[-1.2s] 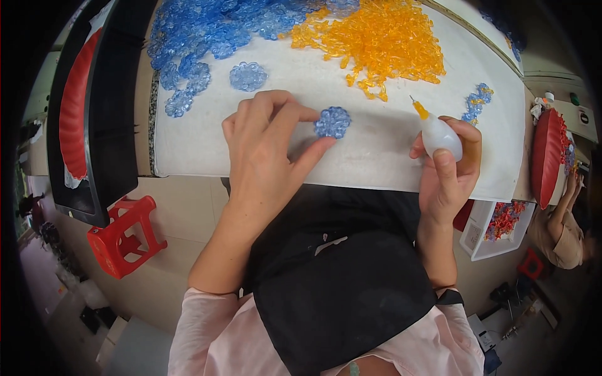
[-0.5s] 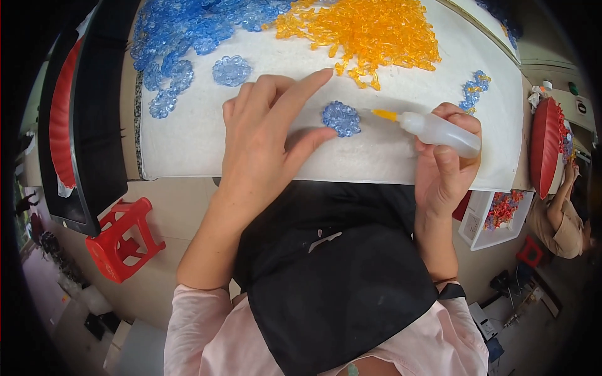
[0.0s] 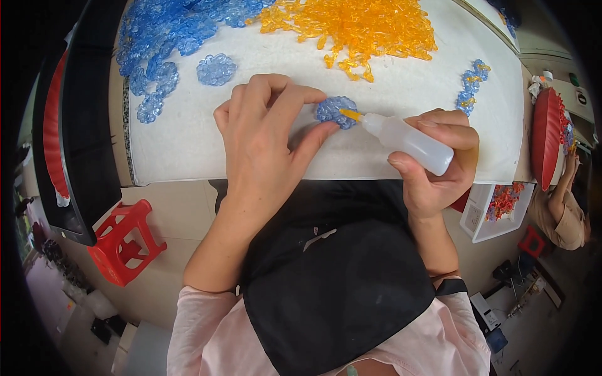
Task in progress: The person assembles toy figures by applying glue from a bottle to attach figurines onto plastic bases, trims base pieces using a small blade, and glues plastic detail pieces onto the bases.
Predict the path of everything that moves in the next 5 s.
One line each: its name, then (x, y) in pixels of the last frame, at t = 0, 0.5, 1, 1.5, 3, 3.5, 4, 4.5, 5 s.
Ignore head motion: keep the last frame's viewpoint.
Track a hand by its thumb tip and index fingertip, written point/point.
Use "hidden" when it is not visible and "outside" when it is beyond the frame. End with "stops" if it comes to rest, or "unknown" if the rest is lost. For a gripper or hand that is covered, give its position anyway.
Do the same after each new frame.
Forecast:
white glue bottle with yellow nozzle: (406, 141) (398, 142) (396, 144) (436, 144) (388, 100) (380, 97) (367, 102) (356, 79) (348, 82)
right hand: (375, 160)/(424, 127) (365, 158)/(415, 127) (362, 161)/(410, 131) (411, 159)/(458, 131) (357, 110)/(363, 104) (356, 110)/(362, 102) (347, 108)/(360, 92) (346, 99)/(350, 82) (340, 99)/(343, 74)

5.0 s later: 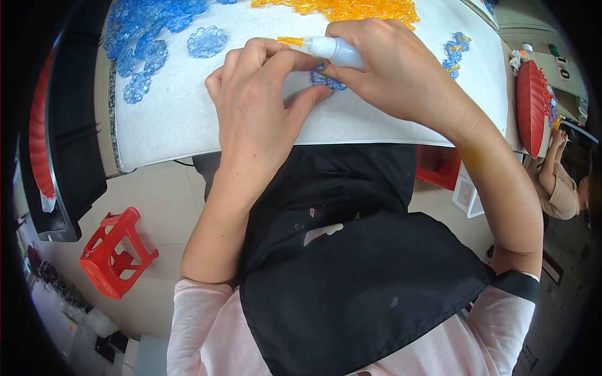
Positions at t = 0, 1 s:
white glue bottle with yellow nozzle: (337, 52) (369, 76)
small orange plastic piece: (324, 72) (336, 72)
right hand: (331, 67)/(332, 45) (353, 84)/(369, 70)

